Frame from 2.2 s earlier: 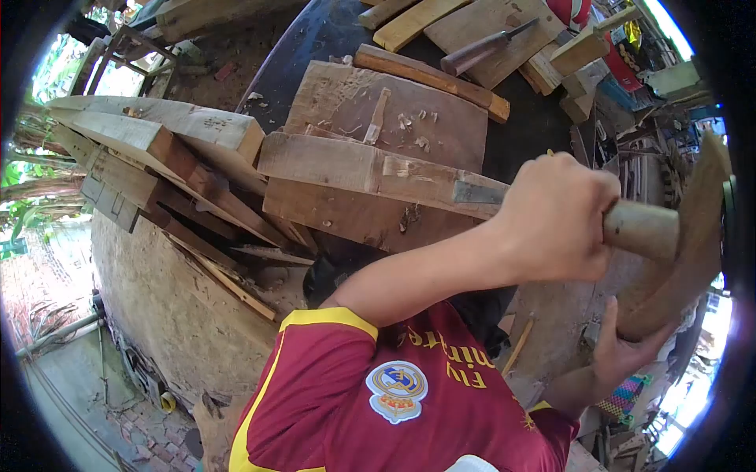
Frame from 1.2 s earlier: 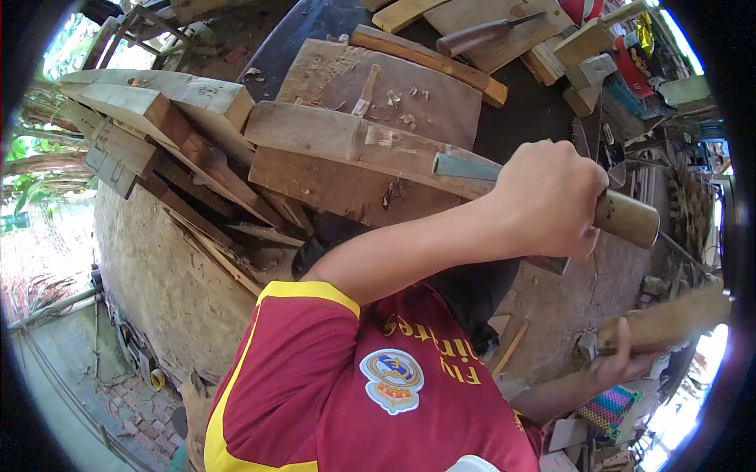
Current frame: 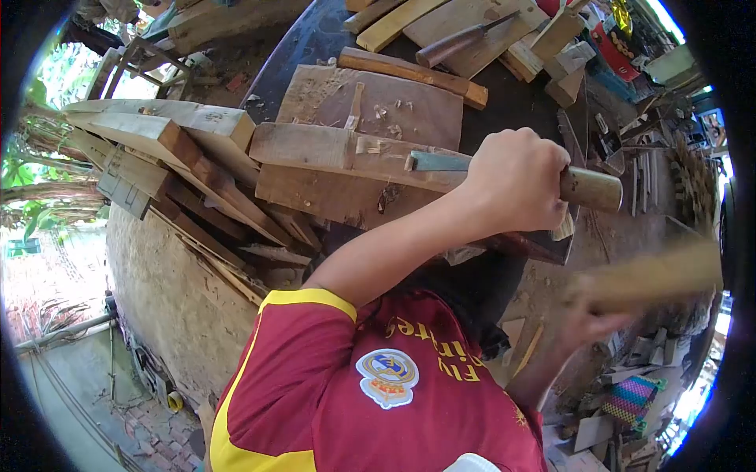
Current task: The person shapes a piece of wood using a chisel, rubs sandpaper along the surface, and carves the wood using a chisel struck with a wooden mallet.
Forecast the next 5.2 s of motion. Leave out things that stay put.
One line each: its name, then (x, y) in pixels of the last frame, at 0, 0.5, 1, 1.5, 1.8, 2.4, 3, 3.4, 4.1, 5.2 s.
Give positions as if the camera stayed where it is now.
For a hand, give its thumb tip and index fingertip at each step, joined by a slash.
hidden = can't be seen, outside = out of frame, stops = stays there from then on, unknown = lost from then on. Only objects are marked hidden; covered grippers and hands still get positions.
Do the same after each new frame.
wide flat chisel with metal-capped handle: (520, 175) (509, 169) (504, 169) (494, 168) (485, 167) (532, 211) (527, 197) stops
long wooden block mallet: (644, 278) (610, 225) (647, 265) (632, 279) (642, 259) (668, 320) (666, 286) (658, 325) (650, 320) (639, 332)
left hand: (545, 195)/(546, 181) (540, 194)/(537, 181) (535, 188)/(530, 176) (524, 185)/(520, 174) (522, 184)/(514, 174) (555, 235)/(550, 217) (558, 223)/(548, 201) (561, 231)/(552, 209) (559, 212)/(551, 199) (557, 219)/(549, 204)
right hand: (590, 282)/(634, 280) (566, 283)/(608, 262) (592, 290)/(636, 282) (580, 277)/(616, 277) (580, 285)/(623, 274) (636, 317)/(671, 313) (642, 323)/(672, 315) (625, 312)/(663, 313) (625, 305)/(646, 307) (616, 316)/(649, 319)

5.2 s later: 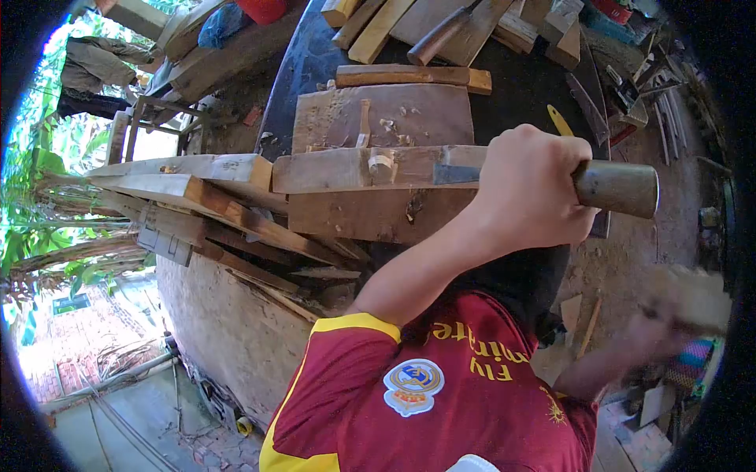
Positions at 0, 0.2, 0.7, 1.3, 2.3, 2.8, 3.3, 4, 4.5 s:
wide flat chisel with metal-capped handle: (548, 183) (543, 185) (538, 175) (521, 174) (493, 170) (521, 149) (516, 137) (487, 136) (516, 242)
long wooden block mallet: (688, 300) (664, 212) (678, 283) (605, 204) (611, 205) (679, 276) (676, 190) (596, 170) (623, 208)
left hand: (582, 199)/(571, 184) (579, 196)/(567, 181) (575, 184)/(566, 172) (560, 185)/(551, 169) (534, 182)/(520, 166) (565, 160)/(545, 145) (556, 142)/(539, 126) (524, 145)/(514, 131) (546, 272)/(544, 251)
right hand: (663, 286)/(696, 283) (621, 277)/(662, 254) (622, 270)/(659, 255) (596, 266)/(635, 237) (576, 264)/(616, 238) (655, 278)/(681, 274) (636, 238)/(668, 222) (583, 241)/(620, 200) (590, 256)/(621, 256)

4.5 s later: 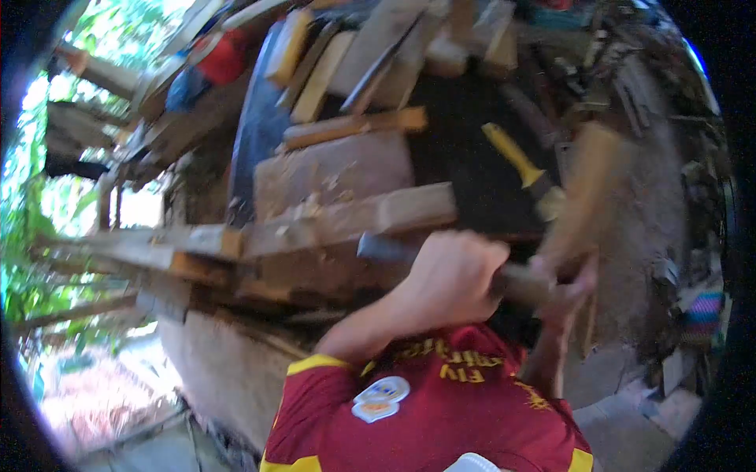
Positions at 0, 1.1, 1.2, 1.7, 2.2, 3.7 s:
wide flat chisel with metal-capped handle: (458, 269) (357, 171) (352, 176) (350, 188) stops
long wooden block mallet: (582, 203) (475, 192) (474, 191) (482, 200) stops
left hand: (491, 292)/(484, 273) (364, 181)/(358, 154) (367, 187)/(362, 167) (382, 235)/(366, 196) (368, 237)/(365, 211) (432, 290)/(453, 266)
right hand: (554, 260)/(588, 251) (495, 236)/(506, 196) (495, 236)/(507, 197) (527, 287)/(536, 281) (563, 240)/(568, 236) (566, 97)/(564, 81)

